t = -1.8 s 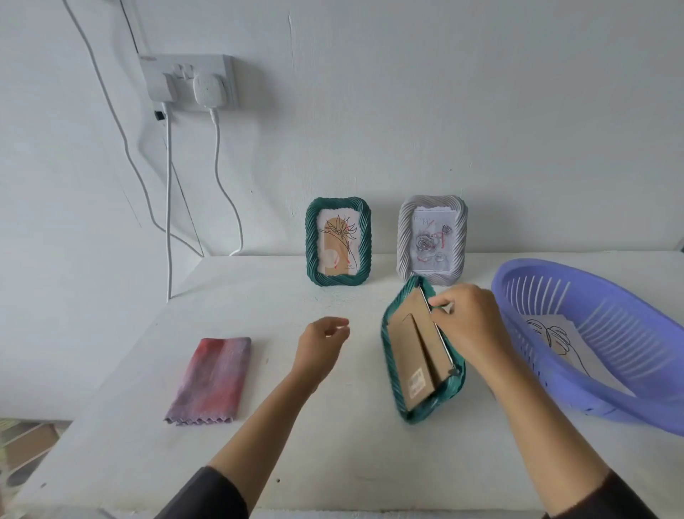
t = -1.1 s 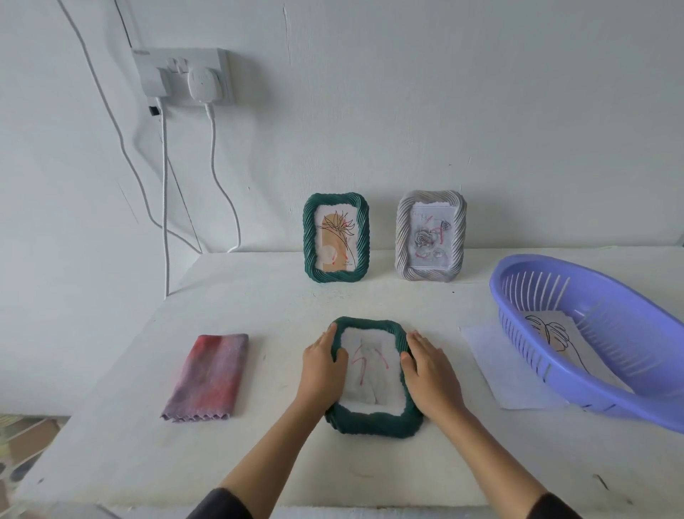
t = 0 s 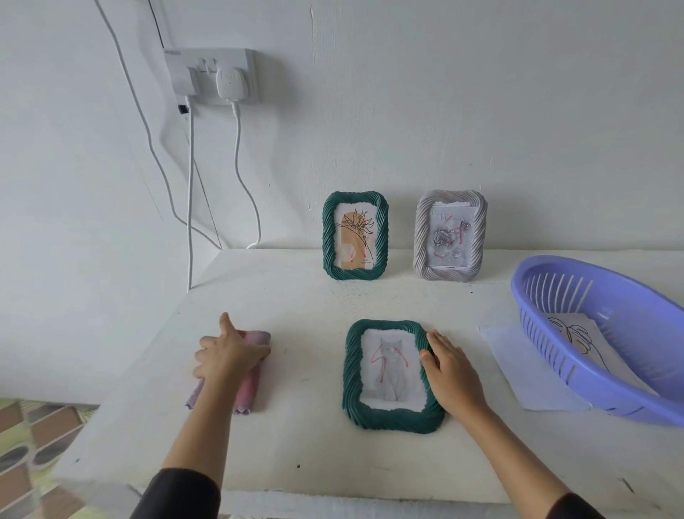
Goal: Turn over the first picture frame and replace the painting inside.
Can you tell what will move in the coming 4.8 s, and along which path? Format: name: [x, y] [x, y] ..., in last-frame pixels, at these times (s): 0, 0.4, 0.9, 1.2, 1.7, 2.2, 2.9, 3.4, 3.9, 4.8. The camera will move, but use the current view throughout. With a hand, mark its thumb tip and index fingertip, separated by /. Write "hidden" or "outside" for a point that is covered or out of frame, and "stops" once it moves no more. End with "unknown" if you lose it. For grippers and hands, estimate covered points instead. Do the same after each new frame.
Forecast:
pink and purple cloth: [242, 375] [305, 343] [421, 299] [383, 358] [402, 368] [404, 383] [422, 394] [412, 325] [282, 350] [282, 361]
left hand: [264, 350]/[223, 317] [330, 313]/[295, 292] [351, 341]/[352, 322] [352, 345]/[354, 321] [358, 341]/[357, 321] [358, 341]/[357, 321] [356, 339]/[358, 320] [450, 323]/[401, 298] [310, 346]/[279, 326] [365, 363]/[355, 370]
right hand: [424, 349]/[428, 327] [384, 322]/[397, 306] [424, 305]/[422, 298] [382, 366]/[365, 341] [399, 377]/[374, 353] [407, 390]/[376, 367] [434, 390]/[399, 380] [439, 301]/[390, 316] [431, 352]/[434, 334] [430, 361]/[433, 350]

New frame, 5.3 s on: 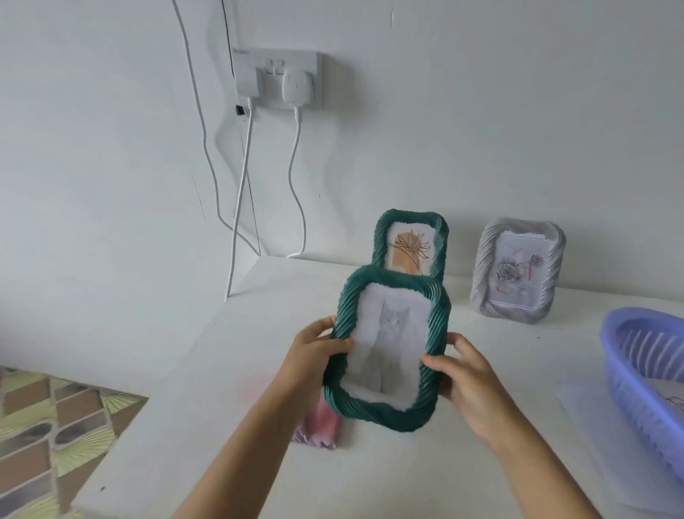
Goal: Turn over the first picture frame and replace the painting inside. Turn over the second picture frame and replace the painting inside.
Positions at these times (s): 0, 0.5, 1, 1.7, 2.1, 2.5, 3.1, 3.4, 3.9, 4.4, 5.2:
green rope-edged frame with cat picture: [387, 348] [304, 245] stops
green rope-edged picture frame: [410, 246] [410, 246] [410, 246] [410, 246] [410, 246] [410, 246] [410, 246] [407, 258] [414, 270] [469, 334] [458, 407]
orange flower drawing print: [409, 249] [409, 249] [409, 249] [409, 249] [409, 249] [409, 249] [409, 249] [407, 258] [413, 270] [465, 332] hidden
left hand: [351, 349]/[355, 329] [279, 253]/[280, 240] [282, 254]/[284, 243] [272, 279]/[276, 262] [272, 279]/[276, 264] [270, 260]/[268, 245] [368, 275]/[374, 229] [370, 277]/[385, 243] [374, 287]/[388, 251] [426, 341]/[429, 318] [429, 378]/[431, 342]
right hand: [420, 361]/[421, 341] [326, 256]/[328, 249] [325, 255]/[330, 248] [328, 288]/[333, 269] [329, 289]/[333, 273] [333, 298]/[348, 284] [436, 275]/[454, 232] [434, 281]/[447, 236] [441, 296]/[470, 252] [507, 353]/[508, 315] [483, 405]/[474, 388]

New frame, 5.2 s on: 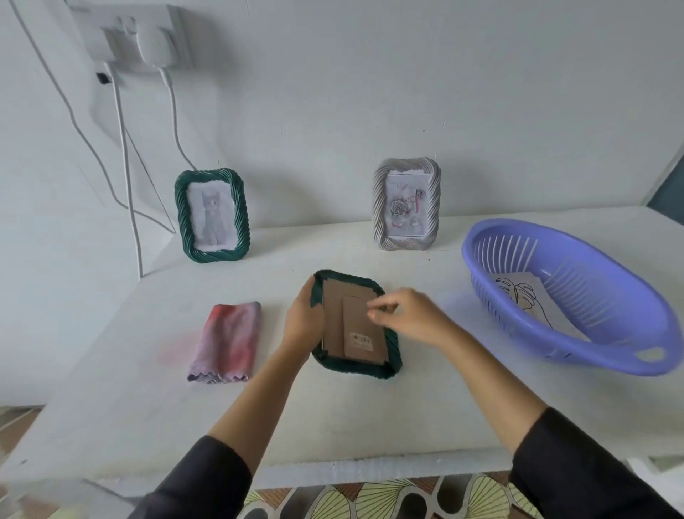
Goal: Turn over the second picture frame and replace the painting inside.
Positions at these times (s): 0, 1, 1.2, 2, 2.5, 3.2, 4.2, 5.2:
green rope-edged picture frame: [354, 324] [356, 338] [357, 338] [359, 333] stops
brown cardboard backing board: [353, 322] [355, 337] [356, 337] [359, 331] [360, 331] [359, 333] [359, 332] [301, 286]
left hand: [326, 305]/[328, 277] [321, 294]/[325, 293] [323, 293]/[324, 290] [329, 301]/[331, 296] [333, 359]/[332, 357] [337, 379]/[337, 373] [322, 324]/[330, 326] [270, 289]/[275, 270]
right hand: [368, 316]/[365, 306] [377, 292]/[372, 291] [378, 293]/[381, 296] [387, 312]/[384, 299] [393, 381]/[393, 362] [390, 386]/[393, 377] [393, 322]/[387, 311] [388, 326]/[383, 311]

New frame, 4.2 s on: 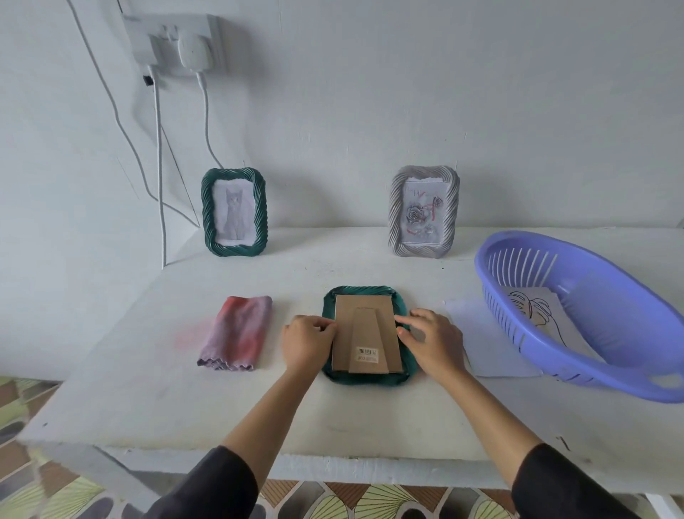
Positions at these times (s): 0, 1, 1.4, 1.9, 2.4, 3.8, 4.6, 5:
brown cardboard backing board: [366, 334] [311, 284] [291, 324] [300, 328] [293, 326] stops
orange flower drawing print: hidden [367, 333] [367, 333] [367, 333] [367, 333] [504, 336] [496, 353] [496, 353]
left hand: [329, 323]/[337, 325] [281, 284]/[288, 266] [259, 316]/[270, 301] [286, 312]/[296, 313] [343, 331]/[330, 319] [476, 333]/[468, 321] [519, 298]/[512, 278] [520, 297]/[513, 275]
right hand: [400, 326]/[395, 315] [395, 330]/[391, 315] [394, 330]/[391, 316] [393, 331]/[391, 317] [392, 331]/[390, 316] [524, 307]/[565, 299] [546, 350]/[569, 325] [604, 331]/[595, 324]

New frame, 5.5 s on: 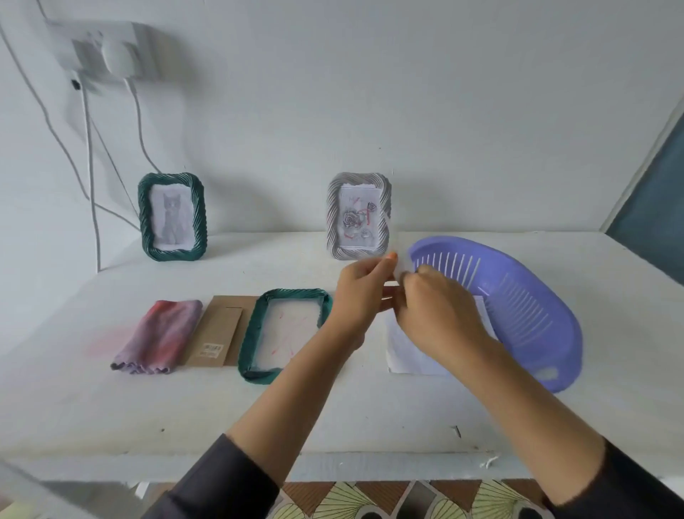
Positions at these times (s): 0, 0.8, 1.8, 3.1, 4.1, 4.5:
brown cardboard backing board: [219, 331] [219, 331] [226, 325] [216, 315] [296, 329] [294, 328]
monstera leaf drawing print: [393, 280] [210, 330] [172, 328] stops
left hand: [392, 256]/[404, 275] [254, 328]/[253, 313] [233, 311]/[239, 309] [210, 308]/[199, 283] [286, 321]/[273, 308] [284, 321]/[281, 315]
right hand: [397, 283]/[402, 285] [314, 334]/[320, 322] [307, 336]/[311, 322] [308, 329]/[309, 316] [318, 330]/[318, 316] [315, 330]/[318, 315]

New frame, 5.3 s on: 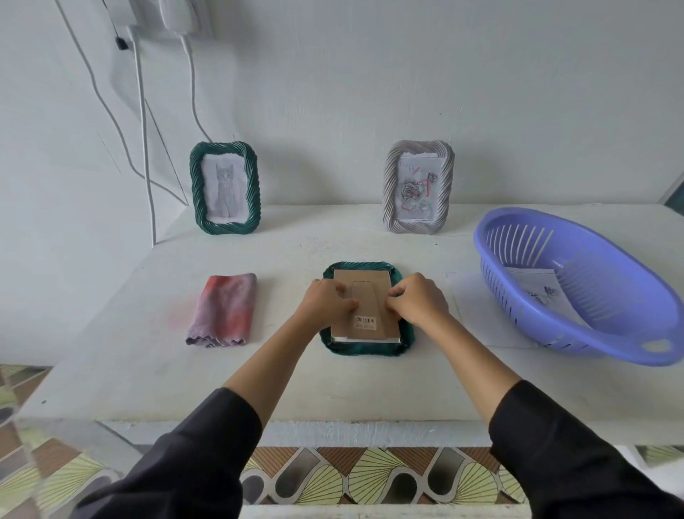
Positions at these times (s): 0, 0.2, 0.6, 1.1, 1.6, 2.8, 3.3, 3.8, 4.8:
left hand: [355, 298]/[344, 293] [356, 300]/[344, 293] [354, 298]/[342, 291] [327, 321]/[331, 309] [330, 344]/[337, 328] [333, 341]/[335, 336] [313, 290]/[324, 287] [334, 265]/[338, 261] [337, 266]/[339, 264]
right hand: [393, 302]/[391, 300] [390, 296]/[391, 299] [384, 299]/[391, 300] [393, 325]/[390, 316] [390, 343]/[384, 331] [393, 338]/[404, 347] [388, 313]/[387, 315] [388, 268]/[391, 270] [396, 270]/[387, 274]

